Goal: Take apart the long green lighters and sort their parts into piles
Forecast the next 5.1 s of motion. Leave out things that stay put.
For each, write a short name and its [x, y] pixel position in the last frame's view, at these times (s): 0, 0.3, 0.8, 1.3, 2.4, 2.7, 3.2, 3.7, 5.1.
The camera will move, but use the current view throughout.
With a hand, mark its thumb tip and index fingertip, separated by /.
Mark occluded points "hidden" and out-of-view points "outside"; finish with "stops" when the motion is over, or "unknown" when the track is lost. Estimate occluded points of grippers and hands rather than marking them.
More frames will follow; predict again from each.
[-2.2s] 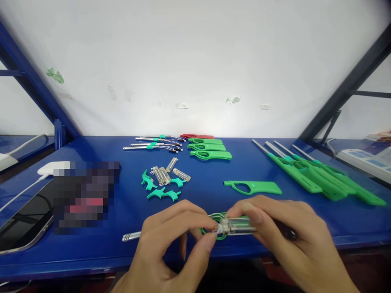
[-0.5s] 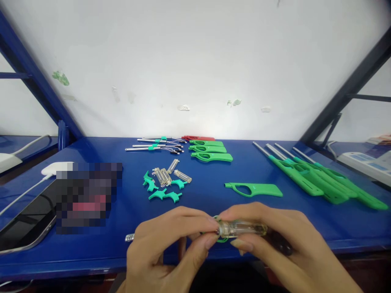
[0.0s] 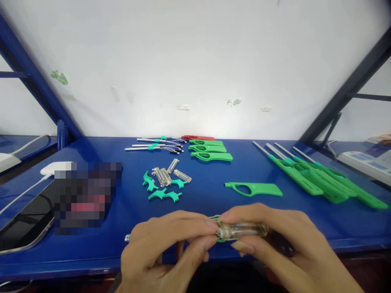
clear lighter fuel tank: [242, 231] [242, 231] [243, 231] [244, 235] [207, 190] [206, 201] [199, 202] [207, 200] [205, 189]
small red-handled screwdriver: [282, 245] [282, 245] [283, 246] [283, 249] [230, 188] [234, 201] [236, 210] [242, 200] hidden
right hand: [226, 241]/[215, 226] [225, 240]/[214, 227] [230, 237]/[213, 221] [234, 242]/[215, 227] [200, 197]/[195, 195] [201, 204]/[193, 203] [205, 201]/[196, 207] [199, 202]/[196, 200] [211, 192]/[200, 186]

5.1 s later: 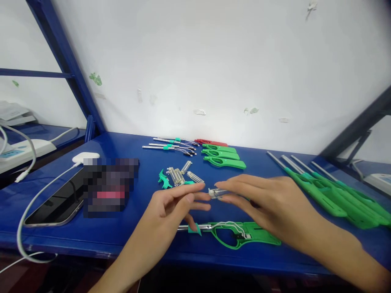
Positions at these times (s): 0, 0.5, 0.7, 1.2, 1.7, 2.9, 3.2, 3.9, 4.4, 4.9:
clear lighter fuel tank: [220, 193] [206, 190] [211, 188] stops
small red-handled screwdriver: hidden [257, 185] [276, 184] hidden hidden hidden hidden hidden hidden hidden
metal lighter tube with wires: [193, 228] [193, 228] [193, 228] [215, 223] [212, 219] [180, 148] [176, 148] [167, 147] stops
open green casing half: [244, 234] [244, 234] [244, 234] [248, 232] [251, 231] [250, 231] [250, 230] [248, 176] stops
green casing cover half: [277, 200] [277, 200] [277, 200] [277, 200] [277, 200] [277, 200] [277, 200] [277, 200] [271, 200] [251, 175]
left hand: [198, 191]/[208, 186] [185, 200]/[193, 205] [197, 215]/[201, 218] [204, 222]/[208, 229] [206, 218]/[220, 216] [180, 153]/[181, 147] unknown
right hand: [227, 196]/[215, 189] [207, 194]/[202, 189] [216, 193]/[213, 186] [255, 238]/[241, 222] [253, 236]/[240, 224] [252, 235]/[239, 221] [255, 237]/[241, 220] [248, 179]/[244, 173] [280, 209]/[270, 194] [254, 179]/[247, 175]

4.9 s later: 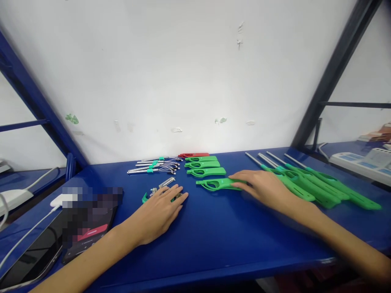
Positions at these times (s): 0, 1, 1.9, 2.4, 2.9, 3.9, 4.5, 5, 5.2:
small red-handled screwdriver: hidden [275, 185] hidden hidden [257, 218] [248, 200] [245, 196] [242, 198] [245, 203]
green casing cover half: [225, 183] [214, 183] stops
long green lighter: [283, 180] [283, 180] [282, 187] [246, 209] [198, 237] [203, 235] [204, 235] stops
left hand: [180, 207]/[189, 196] [194, 246]/[209, 238] [188, 250]/[207, 241] unknown
right hand: [234, 185]/[229, 181] [227, 184]/[222, 177] [289, 198]/[280, 180] unknown

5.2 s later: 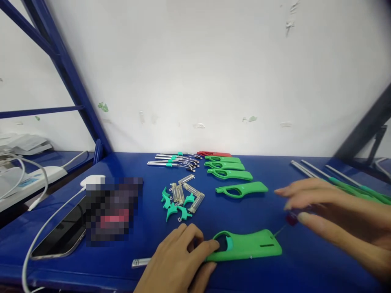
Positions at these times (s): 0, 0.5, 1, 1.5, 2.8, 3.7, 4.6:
small red-handled screwdriver: [291, 219] [293, 217] [289, 213] [291, 219] [294, 211] [292, 210] [291, 211]
right hand: [294, 212]/[289, 212] [296, 207]/[293, 205] [296, 204]/[287, 196] [292, 205]/[292, 206] [291, 196]/[282, 192] [291, 193]/[279, 187] [284, 200]/[280, 190]

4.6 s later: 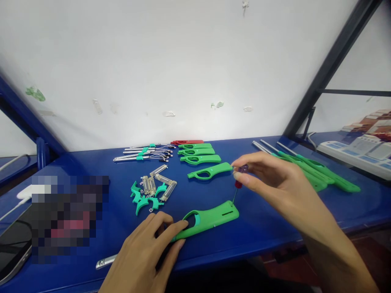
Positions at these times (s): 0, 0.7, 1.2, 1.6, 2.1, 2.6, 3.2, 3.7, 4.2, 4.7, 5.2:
right hand: [233, 175]/[231, 167] [235, 172]/[227, 164] [230, 179]/[230, 170] [227, 186]/[234, 173] [233, 181]/[226, 173] [237, 174]/[236, 170] [238, 174]/[234, 169] [239, 172]/[233, 166] [237, 174]/[234, 170] [235, 182]/[233, 176] [231, 185]/[232, 175]

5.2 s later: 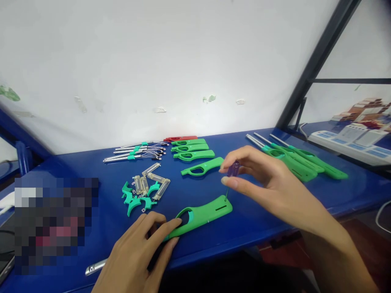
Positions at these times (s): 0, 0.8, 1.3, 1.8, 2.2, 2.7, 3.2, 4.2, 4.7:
small red-handled screwdriver: [231, 175] [251, 175] [267, 159] [234, 188] [236, 176] [233, 177] stops
right hand: [221, 181]/[222, 171] [239, 153]/[231, 170] [263, 144]/[272, 176] [247, 150]/[260, 176] [238, 149]/[238, 171] [224, 167]/[226, 164] [230, 165]/[220, 158] [229, 163]/[218, 160] [227, 165]/[220, 162]

